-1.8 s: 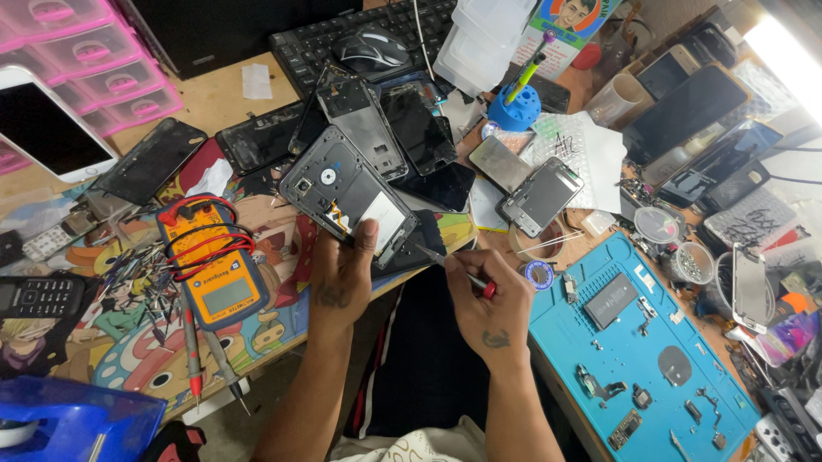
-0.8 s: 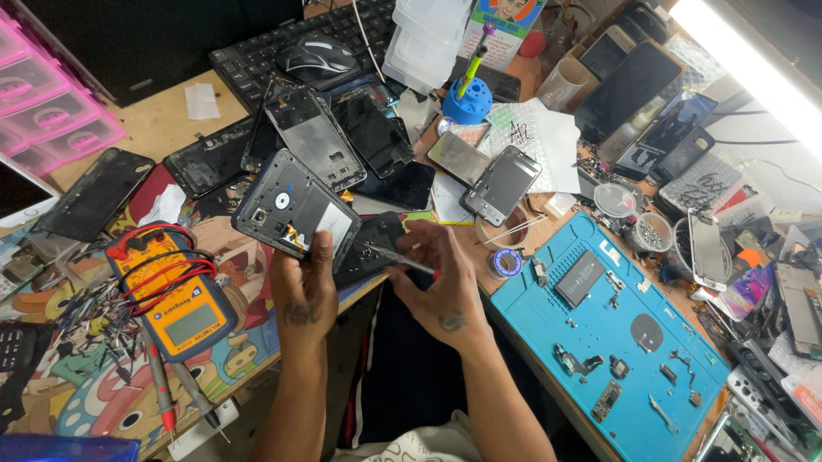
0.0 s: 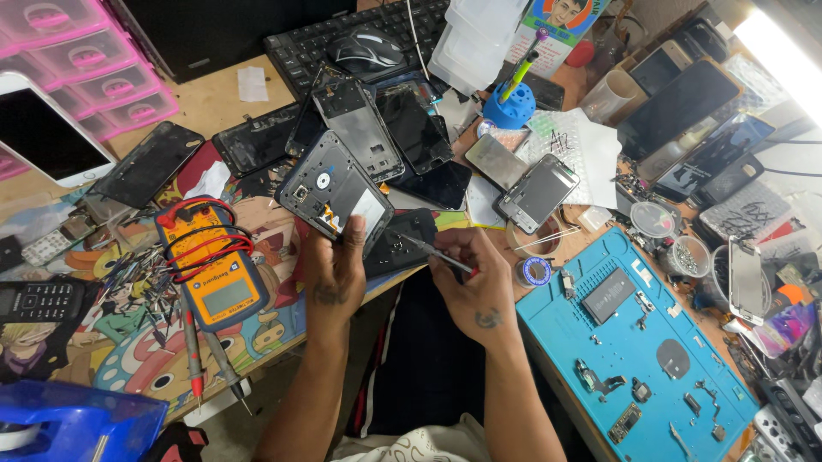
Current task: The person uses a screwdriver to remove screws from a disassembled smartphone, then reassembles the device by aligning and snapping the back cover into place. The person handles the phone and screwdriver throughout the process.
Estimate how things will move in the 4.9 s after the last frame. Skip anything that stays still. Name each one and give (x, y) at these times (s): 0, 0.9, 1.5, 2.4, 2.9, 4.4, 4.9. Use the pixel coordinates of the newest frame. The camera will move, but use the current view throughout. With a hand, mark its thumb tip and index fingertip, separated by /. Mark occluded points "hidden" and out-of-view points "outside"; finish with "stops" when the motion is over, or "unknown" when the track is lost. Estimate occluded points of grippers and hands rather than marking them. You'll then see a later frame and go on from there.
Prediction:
dark smartphone with exposed back: (335, 193) (384, 226) (354, 202) (358, 197) (356, 196) (345, 200) (351, 196)
silver screwdriver with red cap: (439, 254) (457, 267) (443, 287) (437, 279) (438, 273) (431, 270) (430, 267)
left hand: (356, 219)/(349, 209) (381, 231)/(376, 245) (360, 215)/(367, 202) (367, 221)/(378, 236) (367, 221)/(380, 208) (360, 227)/(365, 228) (363, 223)/(371, 221)
right hand: (434, 260)/(441, 239) (454, 275)/(459, 257) (444, 299)/(447, 287) (443, 272)/(447, 264) (445, 264)/(443, 268) (433, 271)/(432, 273) (436, 271)/(435, 279)

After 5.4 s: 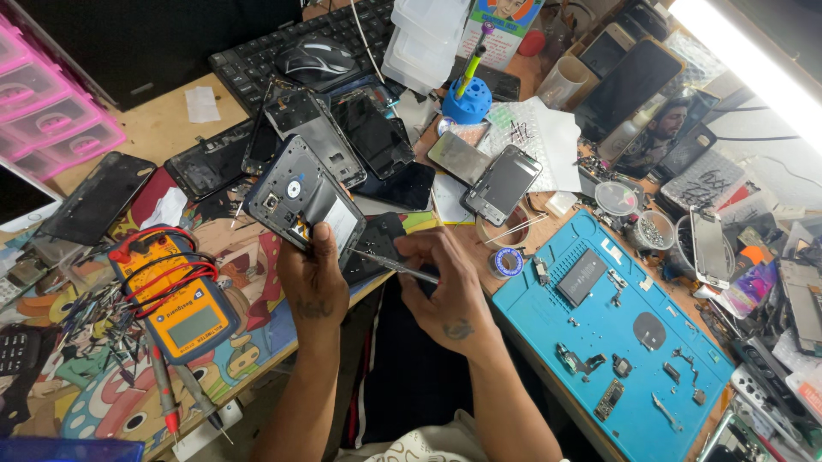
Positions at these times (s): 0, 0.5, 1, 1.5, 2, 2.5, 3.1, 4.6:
dark smartphone with exposed back: (304, 201) (299, 197) (284, 197) (276, 204) (282, 207) (260, 208) (242, 212) (287, 202)
silver screwdriver with red cap: (397, 266) (395, 264) (403, 258) (371, 243) (341, 256) (353, 244) (363, 237) (398, 264)
left hand: (320, 224)/(328, 223) (315, 218)/(322, 224) (297, 219)/(310, 239) (287, 225)/(309, 209) (298, 228)/(318, 214) (274, 229)/(292, 205) (254, 232)/(272, 206) (299, 216)/(320, 229)
right hand: (399, 273)/(404, 243) (392, 274)/(397, 231) (406, 270)/(401, 257) (357, 252)/(367, 235) (351, 266)/(348, 244) (361, 259)/(367, 241) (371, 255)/(372, 239) (388, 265)/(395, 256)

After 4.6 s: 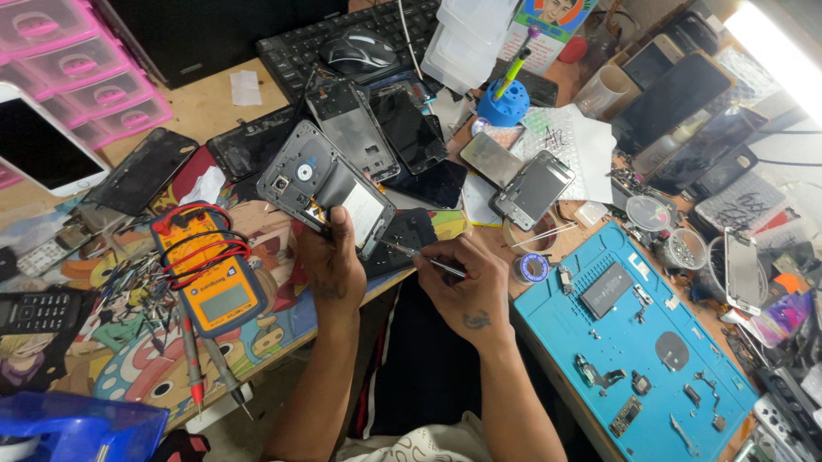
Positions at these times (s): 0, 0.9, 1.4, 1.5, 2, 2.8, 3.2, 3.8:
dark smartphone with exposed back: (326, 189) (336, 188) (338, 187) (340, 186) (326, 206) (367, 231) (331, 195) (339, 192)
silver screwdriver with red cap: (428, 259) (427, 256) (430, 256) (430, 256) (444, 252) (448, 265) (428, 283) (421, 280)
left hand: (337, 204)/(354, 218) (349, 212)/(355, 212) (351, 209)/(357, 218) (353, 207)/(357, 221) (323, 216)/(329, 237) (364, 232)/(360, 258) (329, 207)/(355, 189) (346, 213)/(361, 210)
right hand: (417, 259)/(426, 252) (423, 253)/(437, 220) (422, 261)/(434, 227) (425, 261)/(430, 238) (435, 257)/(444, 243) (442, 271)/(451, 252) (426, 288)/(435, 273) (417, 282)/(427, 268)

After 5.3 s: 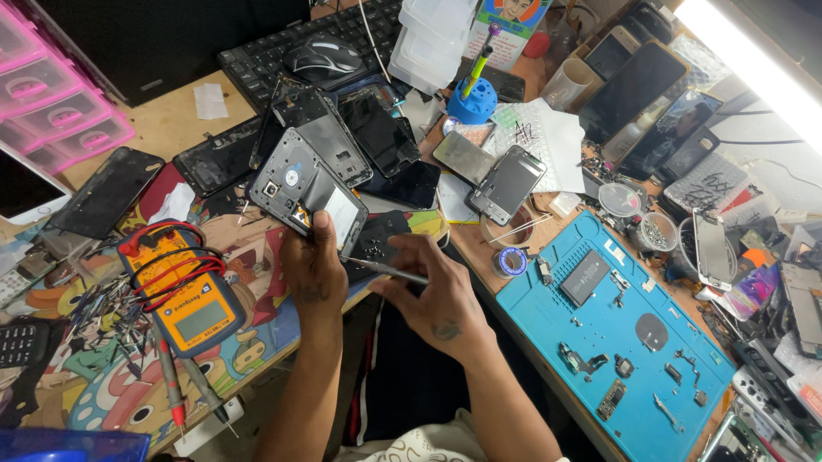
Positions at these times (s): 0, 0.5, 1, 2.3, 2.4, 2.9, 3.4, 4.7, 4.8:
dark smartphone with exposed back: (307, 194) (304, 193) (286, 196) (286, 202) (269, 200) (254, 202) (257, 200) (278, 194) (281, 193)
silver screwdriver with red cap: (390, 271) (385, 274) (397, 264) (355, 249) (365, 242) (371, 242) (394, 239) (395, 272) (395, 272)
left hand: (319, 215)/(332, 229) (315, 213)/(324, 223) (297, 212)/(314, 233) (299, 220)/(320, 234) (282, 226)/(293, 201) (266, 223)/(276, 195) (265, 219)/(283, 191) (326, 224)/(308, 187) (329, 226)/(315, 189)
right hand: (378, 286)/(395, 242) (391, 282)/(390, 242) (396, 274)/(395, 259) (357, 266)/(363, 255) (366, 258)/(376, 248) (375, 262)/(381, 252) (394, 251)/(391, 225) (390, 274)/(398, 269) (390, 273)/(400, 270)

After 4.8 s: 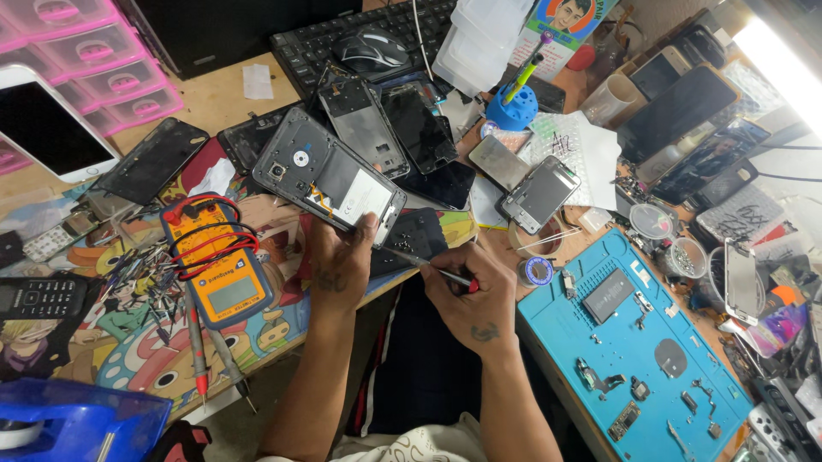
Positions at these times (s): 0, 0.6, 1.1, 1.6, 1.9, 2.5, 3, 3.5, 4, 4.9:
silver screwdriver with red cap: (432, 267) (428, 264) (428, 260) (432, 257) (430, 258) (424, 233) (392, 249) (386, 246) (387, 231) (383, 238)
left hand: (373, 215)/(361, 177) (375, 218)/(363, 188) (372, 217)/(364, 197) (373, 213)/(360, 193) (372, 215)/(359, 191) (364, 210)/(355, 181) (372, 223)/(362, 198) (370, 213)/(357, 187) (365, 213)/(354, 190) (363, 211)/(347, 193)
right hand: (426, 268)/(436, 265) (423, 263)/(434, 274) (426, 265)/(433, 235) (421, 270)/(443, 220) (429, 271)/(428, 248) (412, 249)/(419, 238) (396, 263)/(397, 243) (388, 260)/(395, 236) (397, 245)/(396, 226) (390, 254)/(387, 229)

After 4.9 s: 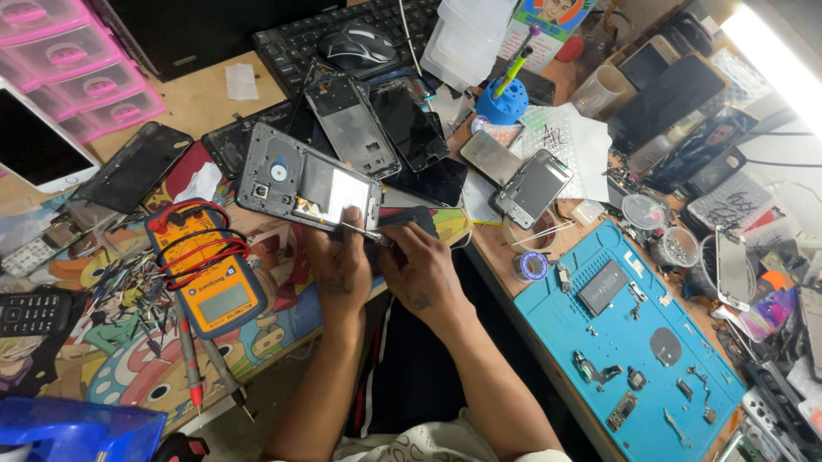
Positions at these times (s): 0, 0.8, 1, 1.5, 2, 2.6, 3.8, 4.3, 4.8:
dark smartphone with exposed back: (308, 182) (290, 177) (277, 181) (222, 195) (178, 259) (299, 312) (529, 325) (529, 318) (533, 335)
silver screwdriver with red cap: (375, 237) (403, 221) (395, 226) (412, 222) (306, 302) hidden (308, 294) stops
left hand: (354, 210)/(337, 193) (334, 204)/(315, 177) (323, 206)/(302, 178) (262, 219)/(241, 188) (188, 275)/(187, 235) (303, 332)/(328, 297) (497, 318)/(483, 278) (536, 327)/(525, 322) (534, 301)/(527, 292)
right hand: (382, 253)/(379, 228) (407, 239)/(410, 228) (399, 242)/(405, 233) (416, 242)/(412, 223) (307, 322)/(314, 313) (392, 354)/(388, 335) (571, 393)/(525, 320) (528, 370)/(531, 301) (531, 378)/(505, 306)

